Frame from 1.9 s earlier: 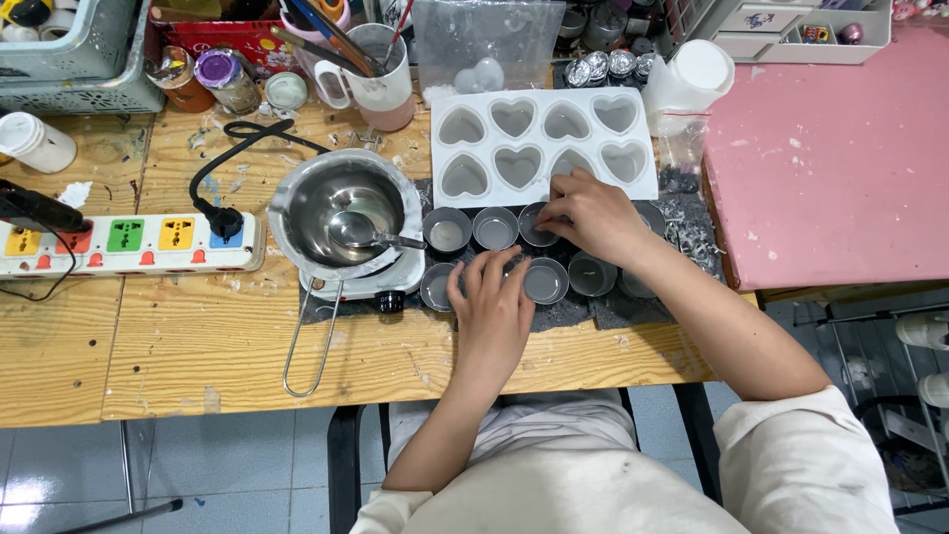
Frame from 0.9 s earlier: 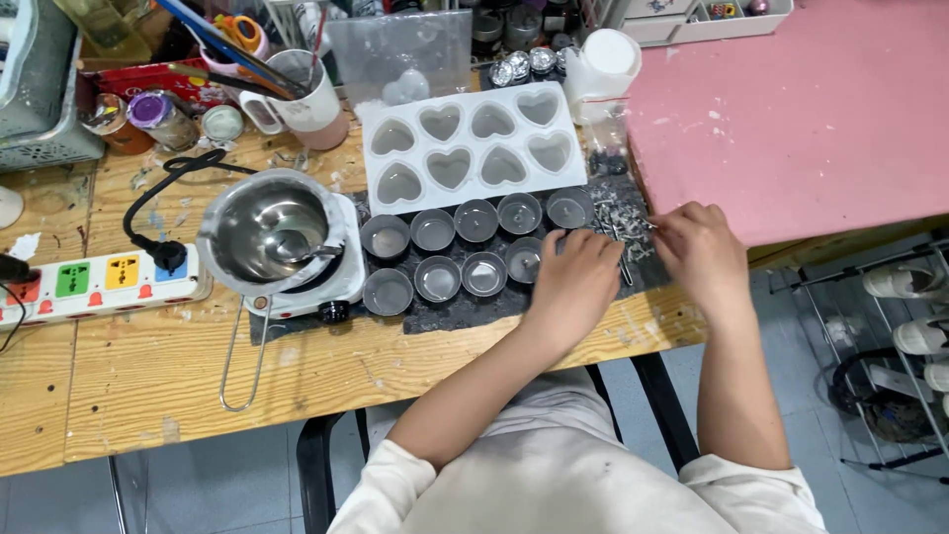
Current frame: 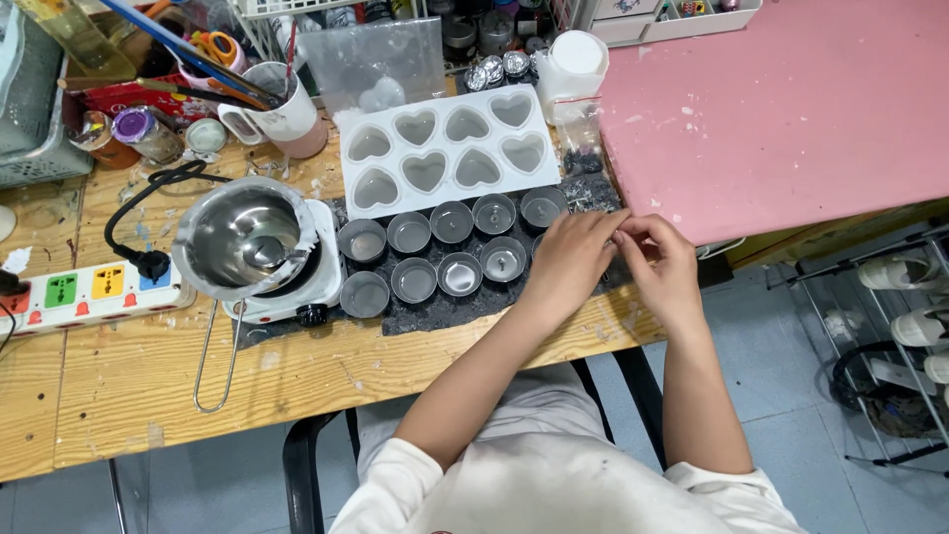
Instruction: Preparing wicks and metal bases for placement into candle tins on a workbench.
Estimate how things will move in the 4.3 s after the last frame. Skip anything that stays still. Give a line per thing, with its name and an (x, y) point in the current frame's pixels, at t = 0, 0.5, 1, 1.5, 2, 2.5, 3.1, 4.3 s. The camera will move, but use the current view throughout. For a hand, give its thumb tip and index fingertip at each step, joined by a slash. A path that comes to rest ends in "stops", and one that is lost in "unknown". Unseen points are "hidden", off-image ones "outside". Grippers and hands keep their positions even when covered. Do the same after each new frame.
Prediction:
short wick with metal base: (618, 230) (523, 274) (476, 270) (449, 275) (451, 274) hidden hidden (459, 276)
left hand: (607, 249)/(617, 211) (514, 288)/(517, 263) (465, 298)/(451, 258) (466, 306)/(436, 269) (465, 304)/(436, 268) (468, 306)/(439, 272) (468, 307)/(438, 273) (617, 294)/(598, 256)
right hand: (621, 236)/(622, 228) (541, 280)/(543, 270) (492, 274)/(490, 263) (460, 285)/(461, 275) (469, 280)/(463, 271) (467, 283)/(463, 275) (466, 283)/(464, 275) (612, 240)/(601, 222)

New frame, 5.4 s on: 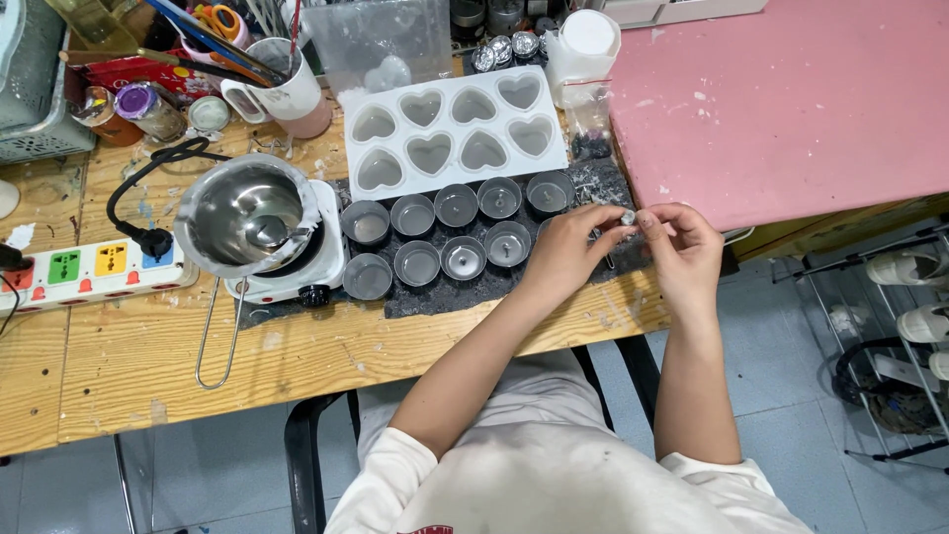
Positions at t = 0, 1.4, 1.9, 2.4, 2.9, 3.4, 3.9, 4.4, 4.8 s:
short wick with metal base: (630, 218) (646, 224) (590, 248) (554, 264) (545, 258) (648, 242) (649, 232) (606, 220) (576, 197)
left hand: (628, 231)/(625, 214) (636, 238)/(640, 218) (567, 244)/(573, 229) (529, 268)/(542, 257) (524, 256)/(531, 242) (546, 236)/(548, 215) (615, 212)/(618, 189) (589, 227)/(597, 213) (559, 204)/(566, 190)
right hand: (645, 215)/(644, 213) (649, 230)/(652, 225) (597, 251)/(603, 247) (567, 261)/(572, 256) (560, 257)/(566, 252) (666, 235)/(671, 239) (664, 225)/(667, 227) (612, 228)/(617, 221) (586, 207)/(590, 195)

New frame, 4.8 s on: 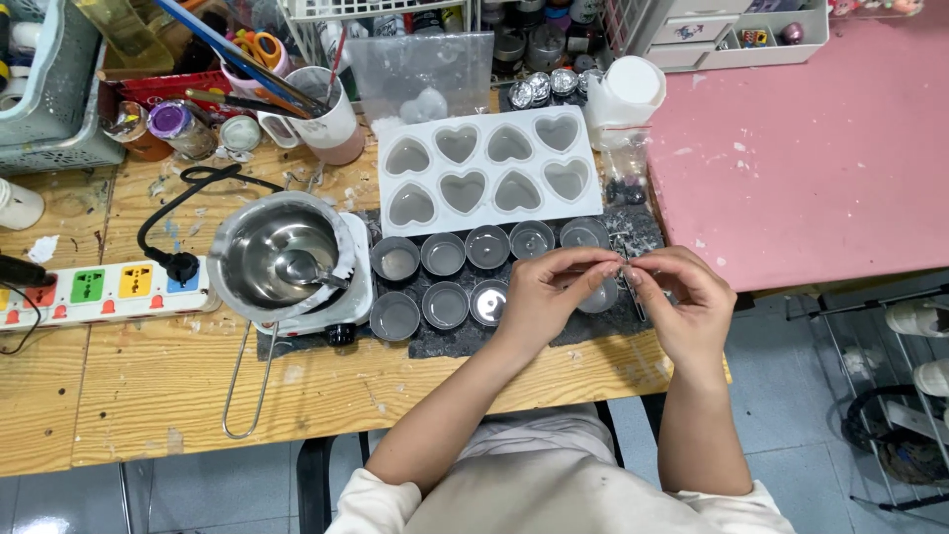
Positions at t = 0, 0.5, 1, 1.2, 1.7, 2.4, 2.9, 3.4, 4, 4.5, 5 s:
short wick with metal base: (624, 263) (578, 234) (549, 214) (550, 213) (547, 211) (560, 172) (558, 173) (558, 173) (565, 177) stops
left hand: (607, 271)/(615, 255) (563, 240)/(569, 228) (534, 228)/(538, 213) (535, 228)/(542, 213) (534, 222)/(540, 208) (529, 230)/(501, 205) (532, 235)/(498, 210) (532, 236)/(499, 213) (533, 236)/(501, 210) (601, 288)/(598, 261) (646, 300)/(636, 269)
right hand: (633, 272)/(639, 262) (589, 242)/(591, 232) (559, 219)/(558, 209) (561, 216)/(561, 207) (562, 216)/(562, 201) (567, 178)/(570, 169) (563, 178)/(564, 168) (562, 178)/(565, 169) (575, 162)/(577, 156) (663, 250)/(656, 229) (653, 270)/(653, 252)

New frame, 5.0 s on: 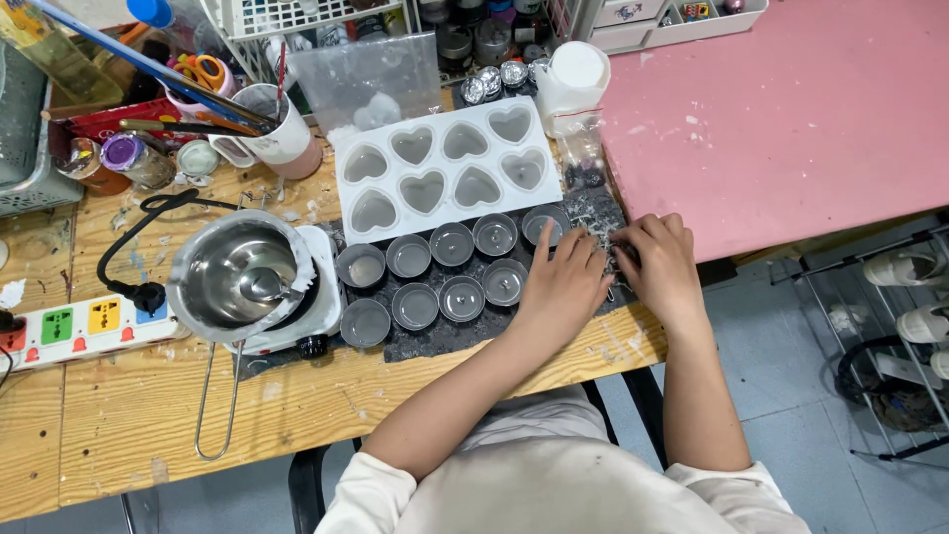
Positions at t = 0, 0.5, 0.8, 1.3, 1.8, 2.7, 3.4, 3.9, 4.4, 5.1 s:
short wick with metal base: hidden (620, 260) (604, 270) (559, 263) (525, 252) (472, 185) (469, 186) (468, 186) (470, 184) (477, 192)
left hand: (611, 285)/(599, 256) (609, 271)/(617, 244) (595, 274)/(594, 261) (552, 272)/(548, 259) (521, 265)/(517, 247) (442, 244)/(441, 219) (443, 245)/(440, 220) (442, 247)/(439, 221) (441, 248)/(438, 222) (547, 291)/(553, 272)
right hand: (618, 255)/(616, 237) (623, 270)/(630, 254) (606, 284)/(611, 267) (565, 272)/(568, 257) (536, 258)/(538, 245) (481, 188)/(481, 183) (482, 189)/(483, 188) (481, 192)/(481, 187) (482, 186)/(476, 176) (634, 281)/(630, 257)

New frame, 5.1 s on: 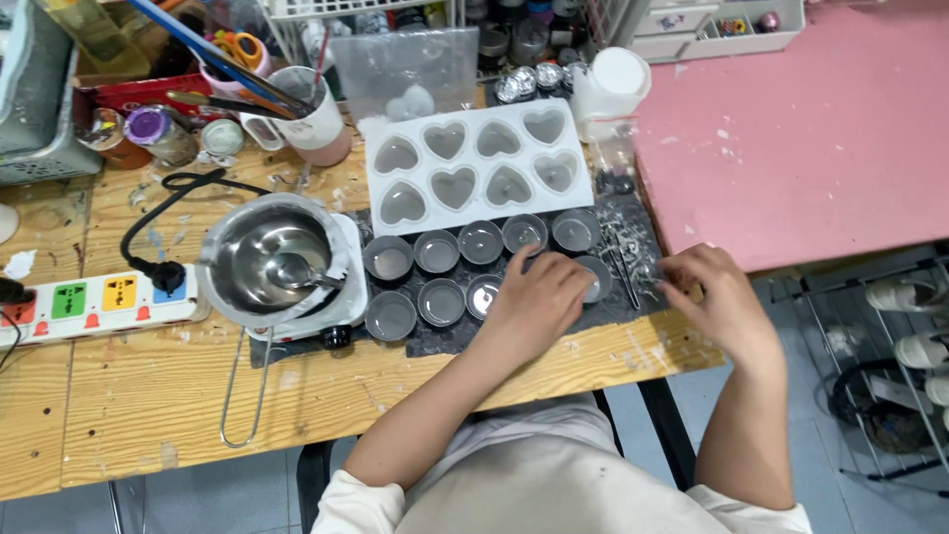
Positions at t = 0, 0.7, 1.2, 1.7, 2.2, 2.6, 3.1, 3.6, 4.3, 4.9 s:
short wick with metal base: hidden (655, 285) (626, 303) (603, 316) (572, 328) (558, 287) (448, 313) (436, 308) (443, 312) (443, 312)
left hand: (580, 297)/(586, 279) (624, 301)/(634, 278) (619, 316)/(620, 300) (594, 331)/(593, 314) (563, 353)/(559, 326) (477, 345)/(460, 313) (440, 351)/(433, 346) (442, 354)/(437, 349) (443, 356)/(438, 353) (555, 344)/(552, 334)
right hand: (663, 292)/(661, 267) (661, 291)/(668, 281) (633, 310)/(638, 303) (615, 327)/(623, 319) (591, 336)/(595, 327) (574, 295)/(578, 285) (455, 321)/(458, 313) (448, 319)/(449, 313) (463, 324)/(455, 307) (671, 298)/(672, 282)

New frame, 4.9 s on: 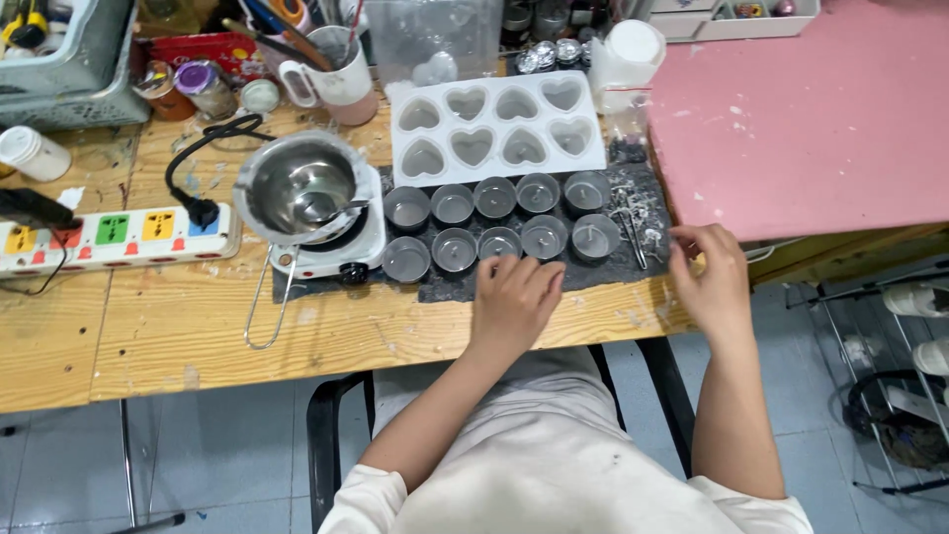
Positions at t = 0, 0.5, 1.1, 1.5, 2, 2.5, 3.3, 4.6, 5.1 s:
short wick with metal base: hidden (663, 257) (624, 266) (579, 272) (520, 258) (452, 187) (450, 193) (457, 199) (457, 199)
left hand: (559, 277)/(556, 266) (622, 266)/(622, 247) (616, 275)/(623, 255) (565, 272)/(568, 260) (512, 265)/(514, 252) (463, 241)/(463, 225) (463, 250)/(463, 237) (635, 233)/(642, 220) (655, 235)/(665, 208)
right hand: (675, 247)/(676, 231) (664, 263)/(672, 256) (625, 277)/(628, 266) (589, 281)/(593, 271) (535, 263)/(535, 253) (469, 196)/(469, 183) (464, 202)/(459, 194) (660, 256)/(660, 244) (667, 245)/(679, 230)

